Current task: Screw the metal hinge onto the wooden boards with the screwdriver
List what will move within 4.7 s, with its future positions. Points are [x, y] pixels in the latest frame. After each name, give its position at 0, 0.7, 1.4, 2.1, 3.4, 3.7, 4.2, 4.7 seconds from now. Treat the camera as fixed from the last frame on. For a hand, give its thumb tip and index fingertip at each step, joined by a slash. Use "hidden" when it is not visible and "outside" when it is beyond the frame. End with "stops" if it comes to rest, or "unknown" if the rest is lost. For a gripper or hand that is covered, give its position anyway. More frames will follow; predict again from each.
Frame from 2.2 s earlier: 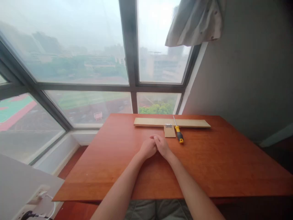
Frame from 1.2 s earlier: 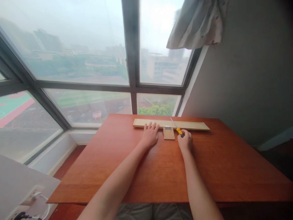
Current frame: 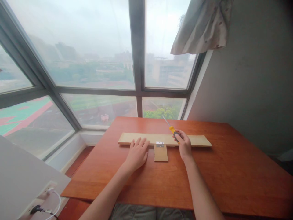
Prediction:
yellow and black screwdriver: [173, 130] [177, 134] [178, 138] [180, 138] [172, 136] [170, 137] stops
left hand: [146, 151]/[150, 143] [151, 138]/[152, 139] [152, 138]/[153, 138] [152, 138]/[153, 138] [152, 139]/[153, 138] [152, 139]/[153, 138] [150, 139]/[152, 139] [156, 150]/[154, 146]
right hand: [176, 134]/[175, 131] [189, 131]/[186, 132] [189, 133]/[188, 130] [187, 134]/[190, 130] [173, 135]/[176, 129] [173, 136]/[172, 128] [169, 132]/[170, 126] [168, 129]/[168, 123]

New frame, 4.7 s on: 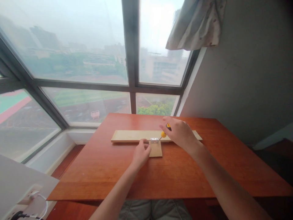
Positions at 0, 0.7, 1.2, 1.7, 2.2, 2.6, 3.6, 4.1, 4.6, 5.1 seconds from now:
left hand: [150, 147]/[148, 142] [154, 149]/[151, 145] [155, 146]/[155, 145] [156, 149]/[153, 143] stops
right hand: [163, 126]/[162, 120] [162, 123]/[159, 118] [162, 119]/[161, 116] [160, 119]/[161, 118] [164, 123]/[161, 120] [163, 121]/[163, 121] [163, 119]/[165, 119] [165, 120]/[163, 118] [164, 121]/[163, 119] [162, 118]/[165, 119]

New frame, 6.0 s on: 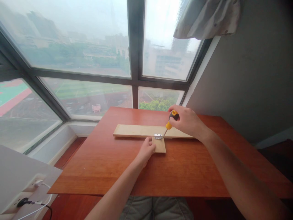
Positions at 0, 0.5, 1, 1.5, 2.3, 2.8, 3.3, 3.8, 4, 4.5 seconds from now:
yellow and black screwdriver: [169, 125] [164, 124] [164, 124] [161, 126] stops
right hand: [172, 118]/[169, 113] [167, 118]/[165, 115] [167, 117]/[166, 115] [162, 120]/[159, 115] [161, 116]/[161, 114] stops

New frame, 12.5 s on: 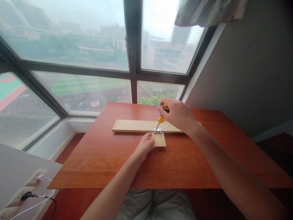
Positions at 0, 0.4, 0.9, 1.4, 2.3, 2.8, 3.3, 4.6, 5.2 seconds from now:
yellow and black screwdriver: [161, 118] [161, 119] [162, 119] [161, 118] [162, 117] [163, 117] [163, 118] [163, 117] [170, 110]
right hand: [161, 109]/[161, 107] [161, 108]/[163, 108] [163, 109]/[162, 107] [164, 111]/[161, 105] [163, 108]/[164, 105] [162, 106]/[163, 104] [161, 106]/[163, 100] [162, 107]/[164, 104] [176, 103]/[172, 92]

